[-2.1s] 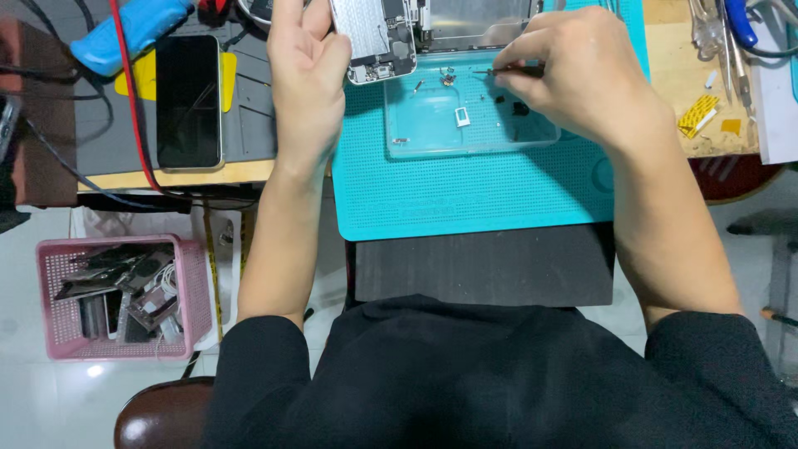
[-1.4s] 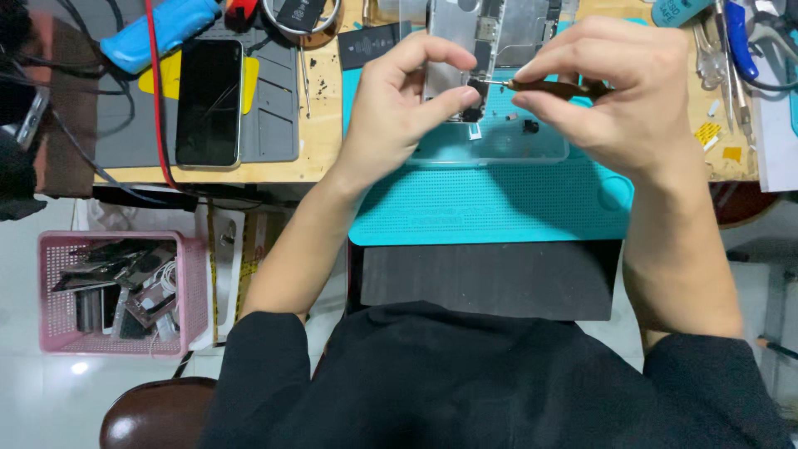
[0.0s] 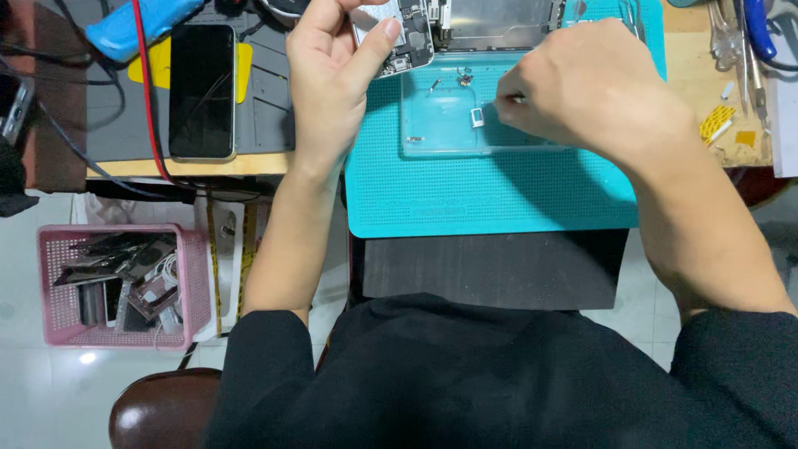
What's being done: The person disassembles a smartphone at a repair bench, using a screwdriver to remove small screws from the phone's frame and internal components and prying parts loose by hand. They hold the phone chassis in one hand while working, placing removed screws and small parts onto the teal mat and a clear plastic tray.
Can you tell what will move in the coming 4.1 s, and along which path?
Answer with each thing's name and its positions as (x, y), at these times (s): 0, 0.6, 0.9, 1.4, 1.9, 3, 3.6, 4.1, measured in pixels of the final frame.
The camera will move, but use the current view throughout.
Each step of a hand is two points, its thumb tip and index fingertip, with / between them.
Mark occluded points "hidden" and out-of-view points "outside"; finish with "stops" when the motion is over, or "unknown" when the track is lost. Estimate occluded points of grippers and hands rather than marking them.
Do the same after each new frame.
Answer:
opened smartphone chassis: (397, 27) (389, 35) (393, 35) (406, 35) (426, 45) (614, 57) (614, 72) (623, 69)
small brass-handled screwdriver: (516, 97) (517, 89) (509, 83) (516, 84) (575, 105) (764, 121) (775, 114) (738, 123)
left hand: (391, 29)/(382, 5) (384, 36)/(375, 13) (389, 40)/(380, 9) (400, 46)/(394, 10) (422, 61)/(418, 24) (600, 110)/(599, 97) (576, 100)/outside (582, 103)/(588, 5)
right hand: (521, 97)/(526, 93) (512, 95)/(500, 89) (509, 93)/(504, 73) (519, 92)/(519, 82) (559, 118)/(541, 94) (708, 126)/(706, 101) (728, 116)/(736, 89) (693, 120)/(696, 104)

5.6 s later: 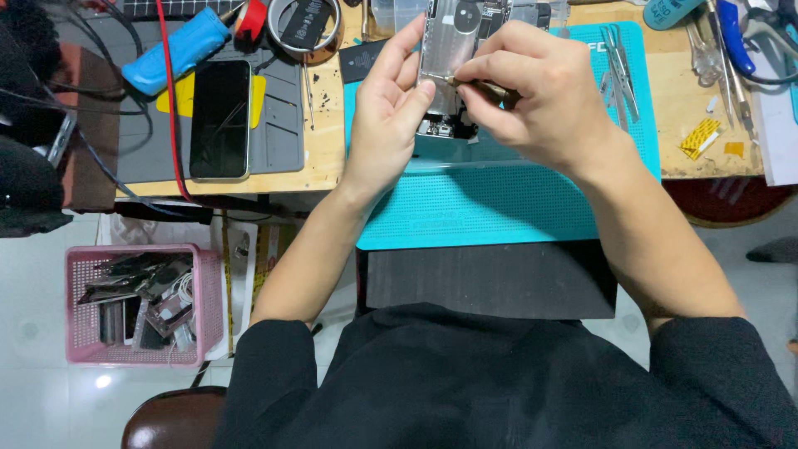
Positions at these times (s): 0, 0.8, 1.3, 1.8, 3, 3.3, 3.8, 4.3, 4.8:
opened smartphone chassis: (454, 62) (454, 63) (453, 63) (455, 62) (470, 52) (471, 48) (471, 42) (475, 42) (489, 35)
small brass-handled screwdriver: (496, 90) (496, 86) (492, 88) (491, 87) (509, 77) (510, 71) (506, 69) (511, 68) (522, 61)
left hand: (433, 84)/(424, 20) (429, 80)/(420, 25) (422, 78)/(423, 25) (423, 80)/(424, 23) (436, 68)/(442, 1) (437, 67)/outside (438, 60)/outside (441, 61)/outside (452, 57)/outside
right hand: (472, 90)/(466, 79) (471, 87)/(466, 77) (470, 87)/(466, 77) (470, 93)/(471, 77) (477, 81)/(484, 64) (475, 74)/(483, 53) (473, 73)/(485, 55) (474, 69)/(491, 54) (487, 66)/(505, 41)

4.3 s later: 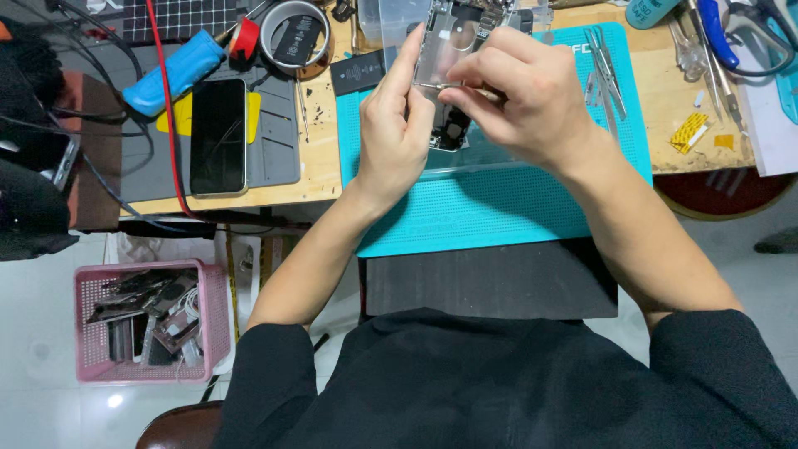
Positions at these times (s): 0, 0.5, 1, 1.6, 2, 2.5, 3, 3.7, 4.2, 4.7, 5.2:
opened smartphone chassis: (448, 69) (460, 61) (473, 59) (478, 54) (478, 56) (477, 68) (500, 53) (469, 54) (431, 61) (413, 75) (428, 61)
small brass-handled screwdriver: (483, 92) (493, 85) (504, 82) (513, 75) (516, 74) (513, 91) (543, 72) (504, 75) (495, 59) (498, 10) (481, 52)
left hand: (417, 87)/(418, 22) (427, 83)/(427, 16) (441, 79)/(442, 19) (444, 84)/(439, 15) (444, 84)/(442, 21) (446, 94)/(441, 28) (461, 85)/(463, 12) (435, 80)/(433, 21) (398, 77)/(403, 21) (389, 76)/(406, 42) (397, 78)/(393, 32)
right hand: (448, 94)/(462, 80) (460, 90)/(475, 68) (483, 96)/(492, 62) (482, 84)/(495, 59) (482, 76)/(491, 59) (484, 100)/(506, 77) (498, 79)/(529, 66) (467, 81)/(498, 71) (469, 63)/(481, 49) (490, 16)/(501, 10) (458, 64)/(462, 54)

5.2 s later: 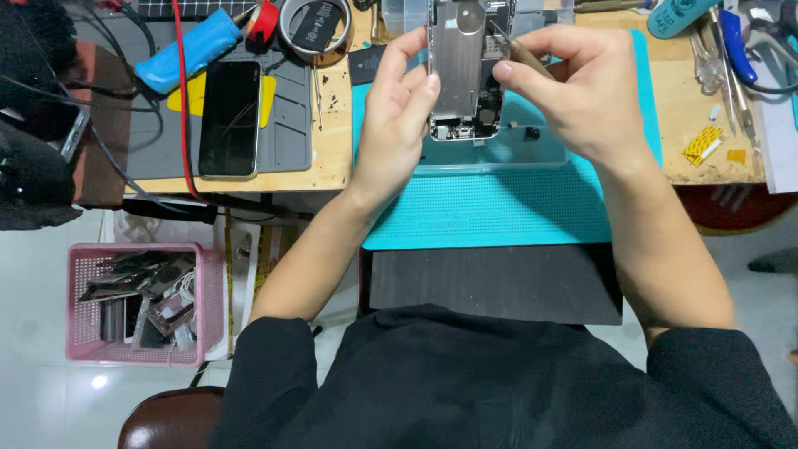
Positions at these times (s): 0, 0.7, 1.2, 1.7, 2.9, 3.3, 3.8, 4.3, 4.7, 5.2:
opened smartphone chassis: (469, 65) (478, 75) (416, 66) (450, 71) (524, 67) (513, 74) (508, 75) (516, 76) (517, 75) (527, 102)
small brass-handled screwdriver: (527, 59) (555, 45) (590, 63) (566, 102) (616, 63) (541, 53) (536, 51) (531, 54) (521, 61) (610, 32)
small black camera module: (532, 132) (532, 132) (532, 132) hidden (568, 79) hidden hidden hidden hidden hidden
left hand: (435, 81)/(434, 31) (438, 68)/(439, 70) (386, 15)/(390, 4) (428, 47)/(427, 21) (450, 65)/(478, 49) (478, 78)/(507, 49) (482, 82)/(507, 47) (490, 77)/(505, 49) (474, 70)/(489, 60) (472, 53)/(498, 58)
right hand: (501, 69)/(506, 59) (522, 70)/(527, 59) (574, 78)/(579, 69) (541, 130)/(561, 103) (585, 83)/(592, 89) (510, 66)/(511, 71) (506, 68)/(511, 74) (505, 74)/(519, 83) (499, 73)/(522, 84) (578, 45)/(581, 21)

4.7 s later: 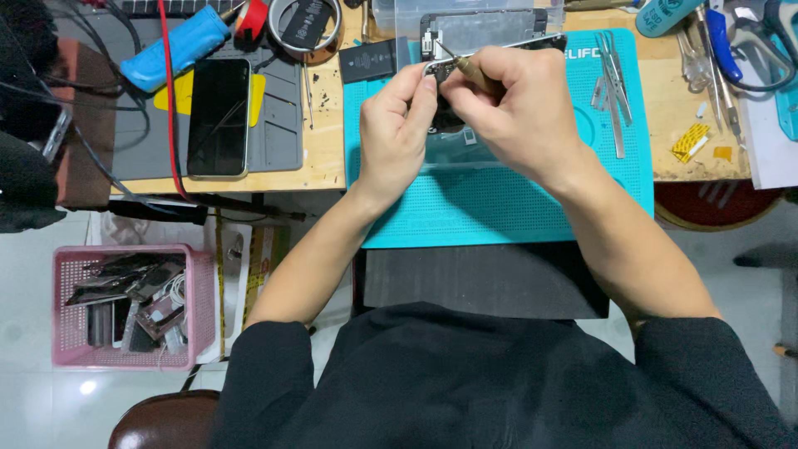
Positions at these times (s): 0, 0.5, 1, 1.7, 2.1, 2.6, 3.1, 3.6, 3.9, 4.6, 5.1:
opened smartphone chassis: (471, 85) (478, 111) (543, 148) (517, 118) (521, 118) (524, 120) (526, 125) (519, 125) (520, 126) (522, 121) (545, 87)
small brass-handled screwdriver: (473, 72) (540, 51) (632, 119) (580, 88) (579, 96) (580, 97) (587, 95) (578, 86) (574, 91) (592, 83) (623, 40)
left hand: (432, 81)/(446, 71) (425, 66)/(451, 70) (529, 61)/(543, 66) (522, 28)/(544, 20) (534, 23)/(557, 9) (535, 31)/(556, 19) (537, 37)/(561, 20) (516, 36)/(548, 16) (516, 36)/(547, 18) (527, 39)/(546, 31) (528, 26)/outside
right hand: (453, 84)/(475, 93) (514, 62)/(515, 41) (593, 111)/(581, 76) (554, 66)/(553, 37) (553, 67)/(554, 41) (554, 66)/(556, 38) (561, 64)/(564, 43) (533, 54)/(556, 36) (533, 60)/(548, 39) (543, 49)/(562, 26) (558, 41)/(548, 34)

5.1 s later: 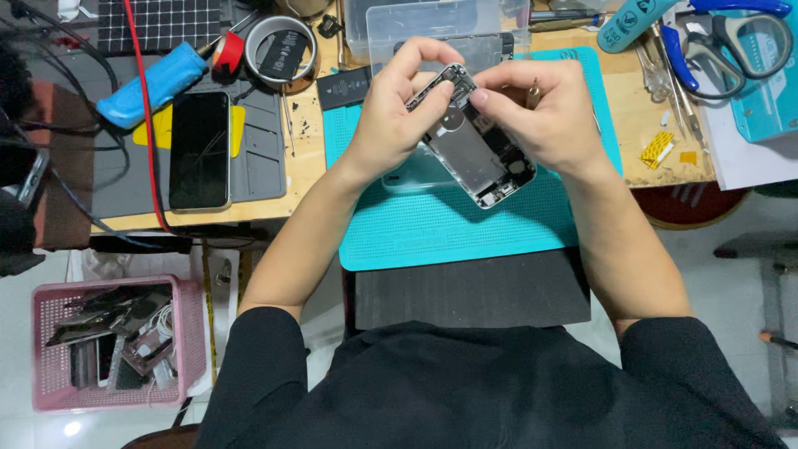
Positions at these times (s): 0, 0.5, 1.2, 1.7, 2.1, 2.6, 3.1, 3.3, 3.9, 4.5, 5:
opened smartphone chassis: (473, 138) (485, 154) (493, 158) (495, 158) (492, 161) (496, 164) (499, 163) (498, 161) (501, 153) stops
small brass-handled screwdriver: (534, 96) (537, 133) (545, 140) (542, 141) (541, 142) (539, 142) (542, 140) (540, 142) (558, 136) (556, 143) (557, 145)
left hand: (449, 89)/(455, 67) (456, 123)/(471, 103) (468, 127)/(464, 115) (468, 122)/(463, 114) (468, 123)/(461, 114) (470, 121)/(463, 114) (471, 123)/(464, 112) (472, 117)/(467, 111) (461, 121)/(460, 103) (458, 111)/(458, 104) (462, 109)/(461, 106)
right hand: (478, 99)/(470, 92) (489, 123)/(490, 112) (491, 130)/(494, 115) (493, 129)/(492, 116) (490, 129)/(496, 122) (493, 128)/(497, 118) (495, 124)/(502, 120) (496, 125)/(500, 119) (522, 124)/(522, 120) (522, 129)/(529, 128) (525, 131)/(530, 130)

